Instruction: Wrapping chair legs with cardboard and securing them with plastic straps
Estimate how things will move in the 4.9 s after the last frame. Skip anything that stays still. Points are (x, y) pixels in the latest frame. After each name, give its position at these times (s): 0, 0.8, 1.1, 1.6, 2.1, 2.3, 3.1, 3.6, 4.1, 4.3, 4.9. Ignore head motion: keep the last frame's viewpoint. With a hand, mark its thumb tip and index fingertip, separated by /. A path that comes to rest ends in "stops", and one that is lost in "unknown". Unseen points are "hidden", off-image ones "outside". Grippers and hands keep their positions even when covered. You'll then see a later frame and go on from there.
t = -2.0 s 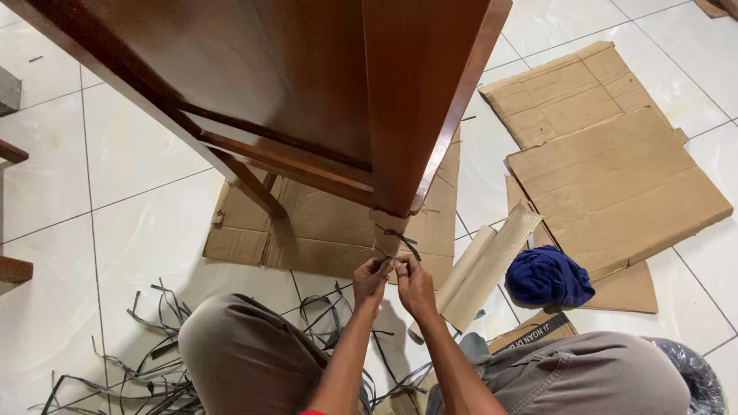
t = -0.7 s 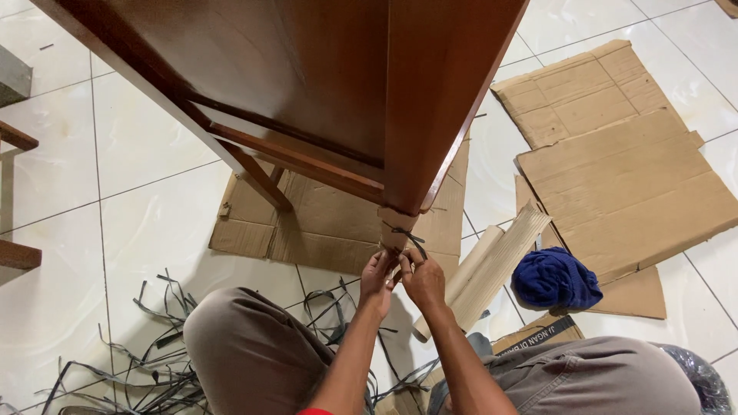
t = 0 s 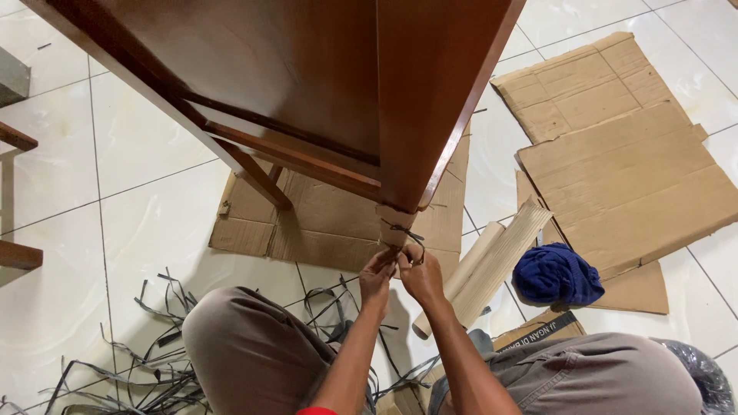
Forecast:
left hand: (394, 261)/(393, 250) (398, 262)/(387, 257) (390, 260)/(389, 259) (396, 267)/(406, 265) (386, 258)/(388, 254) (387, 256)/(387, 253) (387, 255)/(393, 256) (388, 259)/(394, 257) (385, 262)/(393, 248) (391, 267)/(396, 256) (398, 261)/(402, 256)
right hand: (401, 258)/(402, 258) (411, 261)/(412, 258) (416, 244)/(425, 251) (411, 234)/(412, 242) (415, 229)/(415, 241) (419, 230)/(417, 237) (421, 236)/(421, 239) (407, 253)/(410, 257) (408, 250)/(409, 251) (405, 250)/(408, 247) (401, 252)/(401, 248)

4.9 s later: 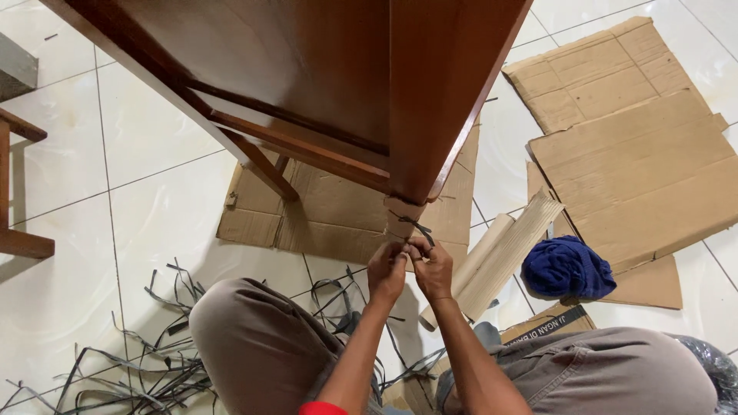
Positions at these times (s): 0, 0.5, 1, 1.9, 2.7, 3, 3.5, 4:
left hand: (403, 256)/(407, 250) (402, 239)/(400, 239) (403, 243)/(401, 244) (401, 242)/(402, 236) (401, 244)/(404, 245) (400, 250)/(404, 246) (402, 250)/(402, 245) (393, 240)/(393, 238)
right hand: (406, 247)/(406, 242) (409, 248)/(406, 242) (410, 239)/(416, 239) (408, 244)/(410, 240) (407, 244)/(405, 238) (405, 247)/(405, 242) (407, 249)/(403, 245) (417, 240)/(424, 234)

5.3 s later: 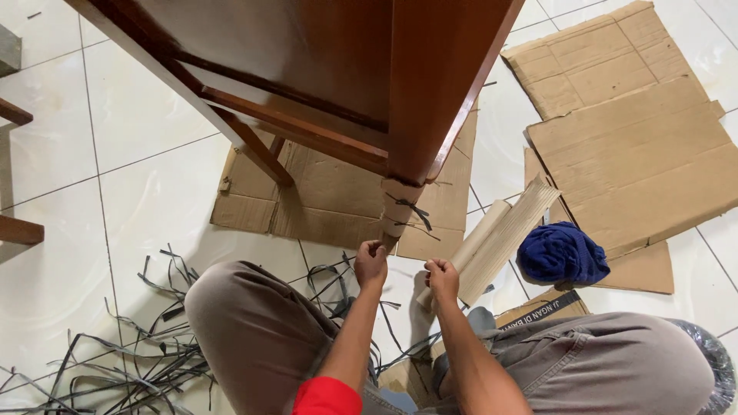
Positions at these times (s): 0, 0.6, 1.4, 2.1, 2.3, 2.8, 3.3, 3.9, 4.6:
thin black plastic strap: hidden hidden hidden hidden hidden hidden hidden (201, 324) (189, 304)
left hand: (382, 249)/(380, 244) (394, 266)/(395, 264) (432, 289)/(433, 285) (369, 283)/(371, 282) (344, 285)/(346, 281) (299, 292)/(302, 290) (238, 322)/(228, 317) (224, 321)/(215, 316) (197, 294)/(184, 299)
right hand: (427, 262)/(430, 262) (430, 276)/(442, 274) (438, 296)/(441, 289) (379, 288)/(378, 282) (355, 289)/(354, 284) (315, 300)/(317, 290) (284, 322)/(282, 308) (288, 320)/(289, 308) (289, 313)/(289, 305)

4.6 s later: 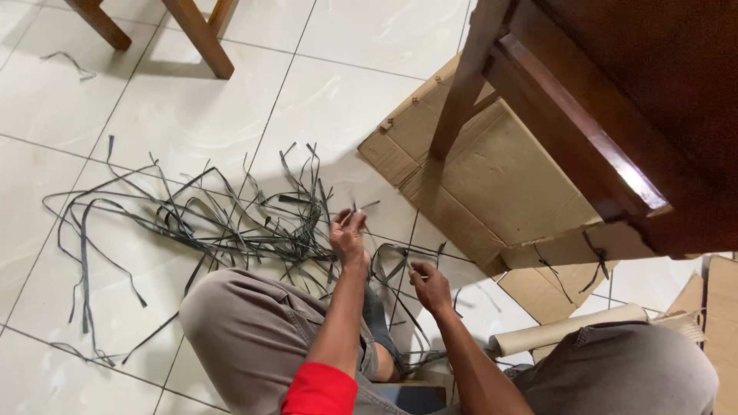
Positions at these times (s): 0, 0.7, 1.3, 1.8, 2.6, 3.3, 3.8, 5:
thin black plastic strap: (351, 216) (474, 268) (515, 302) (519, 303) (498, 290) (502, 295) (519, 289) (496, 288)
left hand: (362, 212)/(348, 209) (485, 266)/(481, 260) (501, 283)/(506, 280) (521, 269)/(516, 251) (504, 255)/(503, 254) (504, 265)/(511, 259) (499, 264)/(506, 258) (490, 278)/(487, 275)
right hand: (411, 273)/(411, 266) (485, 252)/(484, 248) (546, 305)/(547, 303) (534, 298)/(532, 297) (510, 290)/(517, 279) (509, 292)/(506, 281) (529, 298)/(528, 292) (506, 303)/(502, 300)

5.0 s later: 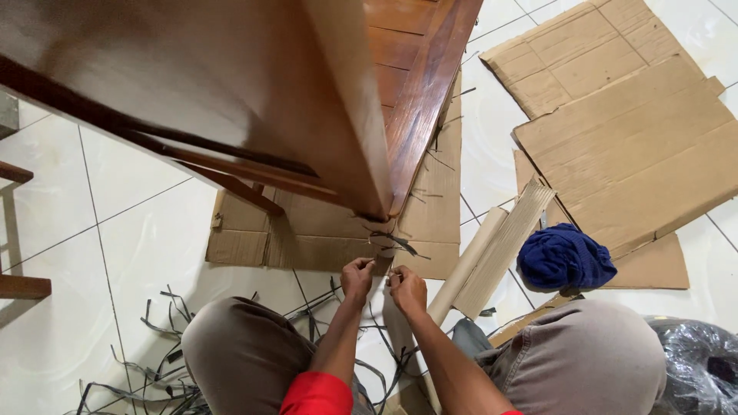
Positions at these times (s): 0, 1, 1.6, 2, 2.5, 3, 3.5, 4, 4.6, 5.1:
left hand: (374, 263)/(373, 261) (393, 278)/(391, 275) (383, 280)/(386, 277) (381, 281)/(385, 276) (383, 285)/(385, 278) (383, 275)/(383, 270) (385, 271)/(386, 272) (385, 269)/(385, 268) (386, 272)/(386, 274) (381, 260)/(384, 263)
right hand: (391, 277)/(390, 276) (391, 296)/(388, 294) (384, 272)/(386, 267) (380, 271)/(376, 269) (379, 273)/(377, 271) (388, 275)/(387, 273) (396, 288)/(389, 268) (389, 281)/(387, 269) (392, 274)/(390, 270) (395, 267)/(394, 267)

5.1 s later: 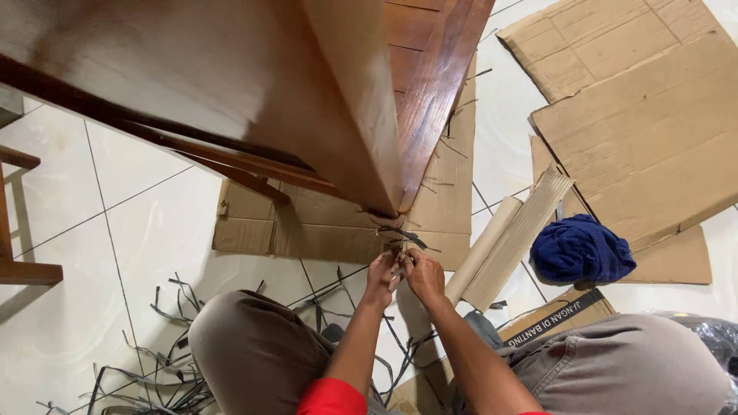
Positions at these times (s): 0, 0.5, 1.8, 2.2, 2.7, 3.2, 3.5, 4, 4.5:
left hand: (390, 251)/(393, 254) (393, 255)/(394, 251) (401, 259)/(399, 257) (388, 265)/(387, 263) (379, 265)/(379, 265) (381, 260)/(381, 259) (384, 256)/(385, 257) (379, 254)/(377, 253) (387, 256)/(385, 256)
right hand: (404, 258)/(404, 258) (404, 256)/(404, 254) (406, 257)/(407, 255) (411, 253)/(411, 258) (419, 247)/(422, 249) (423, 252)/(423, 251) (423, 256)/(423, 250) (421, 248)/(424, 251) (427, 254)/(428, 257)

